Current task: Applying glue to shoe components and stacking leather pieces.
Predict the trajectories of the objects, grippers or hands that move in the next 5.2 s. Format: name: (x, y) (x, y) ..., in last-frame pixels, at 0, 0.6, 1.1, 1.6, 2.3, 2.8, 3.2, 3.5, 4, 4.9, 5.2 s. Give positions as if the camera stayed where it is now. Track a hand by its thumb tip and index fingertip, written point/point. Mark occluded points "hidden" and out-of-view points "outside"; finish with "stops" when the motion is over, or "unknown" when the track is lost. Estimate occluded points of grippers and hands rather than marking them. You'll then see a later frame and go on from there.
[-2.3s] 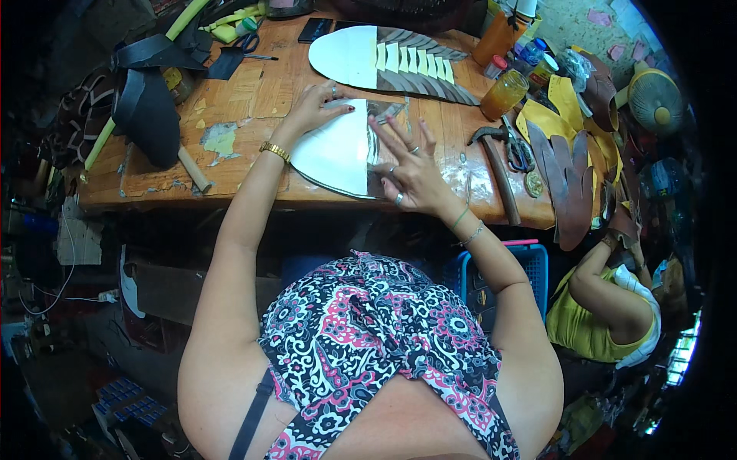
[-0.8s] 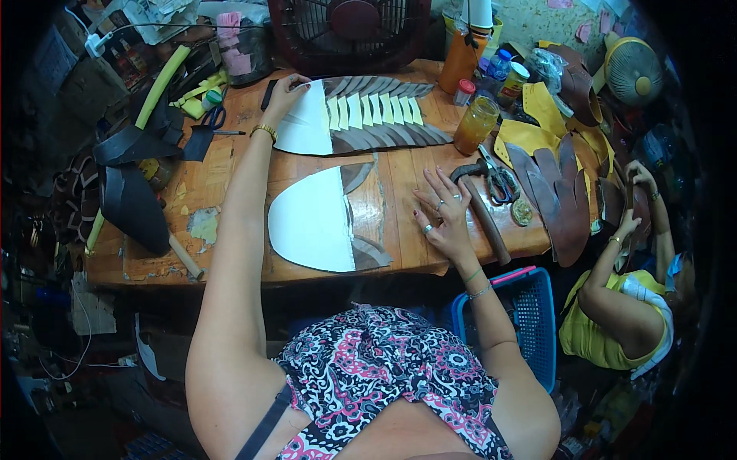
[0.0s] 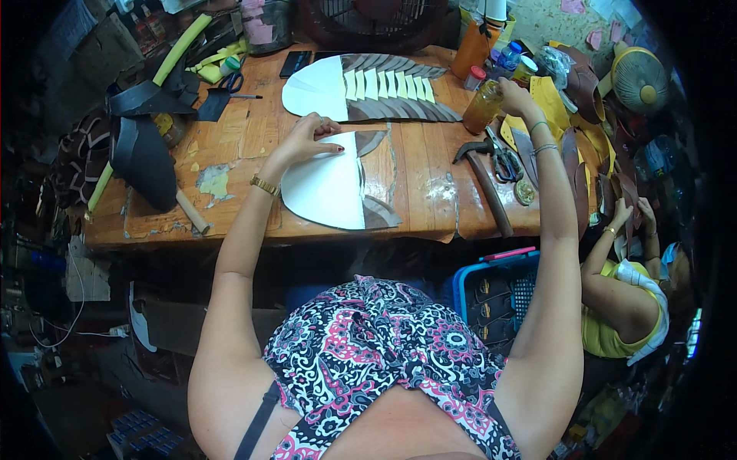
right hand: (506, 97)/(500, 92) (478, 123)/(464, 109) (367, 170)/(349, 152) (374, 168)/(351, 152) (387, 190)/(372, 169) (486, 97)/(494, 83) (467, 101)/(478, 84) (368, 208)/(352, 188) (367, 199)/(349, 180) (372, 194)/(365, 183) (378, 205)/(366, 192)

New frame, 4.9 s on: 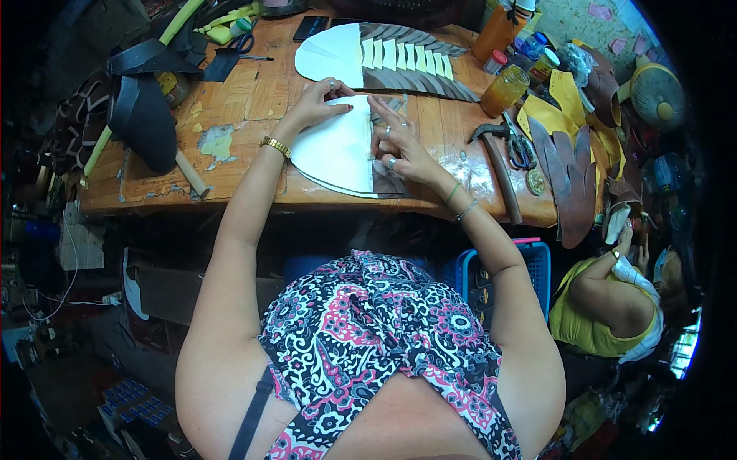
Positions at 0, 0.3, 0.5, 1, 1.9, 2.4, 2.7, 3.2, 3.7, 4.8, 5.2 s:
right hand: (387, 164)/(380, 153) (393, 175)/(381, 161) (444, 168)/(434, 151) (530, 185)/(540, 177) (534, 176)/(564, 157) (549, 163)/(567, 136) (529, 91)/(517, 69) (538, 101)/(531, 79) (391, 160)/(368, 146) (389, 171)/(372, 146) (404, 172)/(387, 155)

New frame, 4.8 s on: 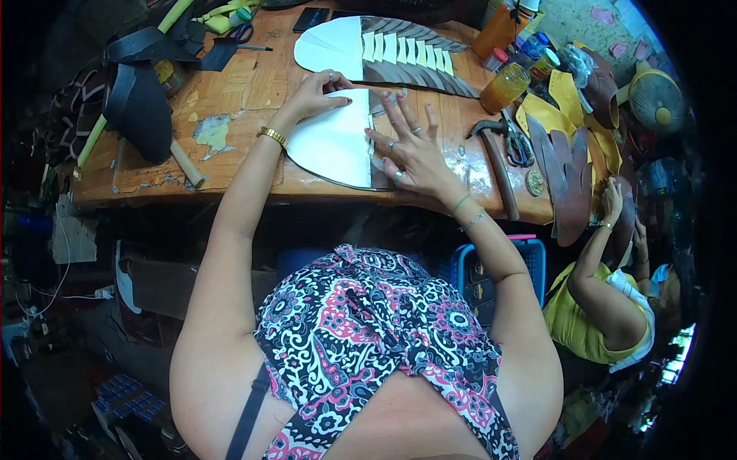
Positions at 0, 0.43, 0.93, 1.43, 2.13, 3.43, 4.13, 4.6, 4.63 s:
white shoe upper with brown leather tips: (339, 139) (338, 136) (313, 57) (322, 56) (328, 46) stops
left hand: (350, 104)/(350, 89) (349, 102)/(347, 90) (321, 17)/(325, 12) (331, 27)/(335, 21) (354, 102)/(349, 90) (348, 114)/(346, 94) stops
right hand: (387, 166)/(370, 140) (402, 167)/(385, 150) (441, 149)/(434, 132) (432, 157)/(428, 140) (524, 86)/(521, 81) (386, 131)/(369, 116) (387, 138)/(364, 116) (396, 143)/(375, 132) (395, 140)/(374, 127)

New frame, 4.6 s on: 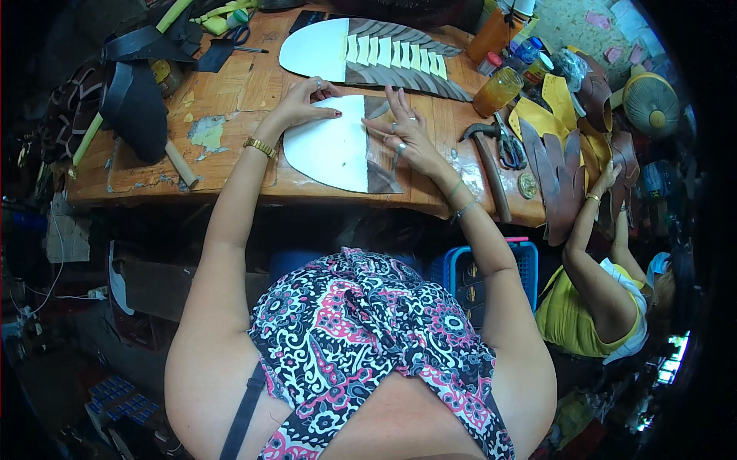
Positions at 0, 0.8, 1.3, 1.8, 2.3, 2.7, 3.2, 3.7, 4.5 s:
white shoe upper with brown leather tips: (334, 145) (334, 145) (334, 145) (334, 145) (334, 145) (334, 145) (334, 145) (334, 131) (307, 53)
left hand: (339, 117)/(337, 97) (341, 117)/(339, 97) (342, 117)/(340, 96) (340, 117)/(339, 97) (341, 116)/(342, 92) (343, 117)/(343, 95) (344, 116)/(343, 93) (328, 91)/(340, 77) (302, 31)/(310, 21)
right hand: (386, 143)/(365, 130) (377, 163)/(362, 135) (373, 178)/(366, 155) (507, 82)/(515, 68) (427, 125)/(422, 93) (385, 150)/(361, 129) (386, 167)/(366, 144) (430, 153)/(421, 135) (414, 159)/(415, 139)

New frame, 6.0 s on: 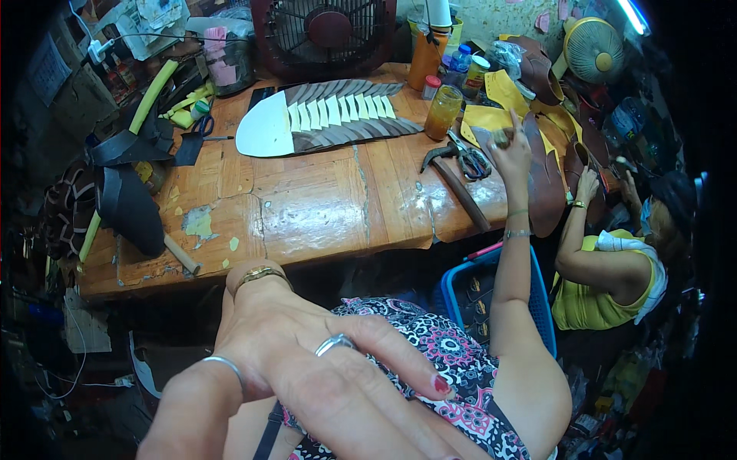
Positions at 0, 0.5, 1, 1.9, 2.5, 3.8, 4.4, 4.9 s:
glass jar of amber glue: (443, 113) (443, 113) (434, 118) (395, 208) (394, 189) (435, 101) stops
round gold jar lid: (501, 139) (448, 96) (439, 89) (410, 187) (408, 174) (443, 79) stops
right hand: (492, 142)/(510, 111) (443, 99)/(443, 66) (434, 90)/(432, 61) (395, 195)/(378, 138) (394, 168)/(401, 119) (423, 85)/(460, 63) (363, 174)/(367, 135) (365, 178)/(363, 142)

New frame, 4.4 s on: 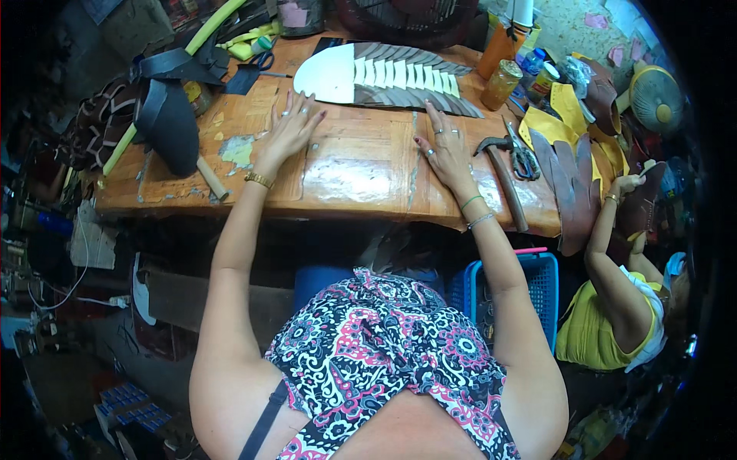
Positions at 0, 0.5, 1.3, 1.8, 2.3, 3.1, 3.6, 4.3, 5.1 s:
left hand: (324, 116)/(314, 93) (364, 288)/(392, 270) (397, 64)/(414, 54) (291, 51)/(305, 30) (270, 66)/(313, 28) (317, 58)/(352, 34) unknown
right hand: (418, 140)/(431, 102) (419, 144)/(426, 108) (403, 143)/(415, 108) (338, 132)/(337, 89) (374, 103)/(360, 75) (401, 87)/(370, 73) (377, 103)/(367, 71) (339, 128)/(349, 94) (406, 85)/(393, 68)

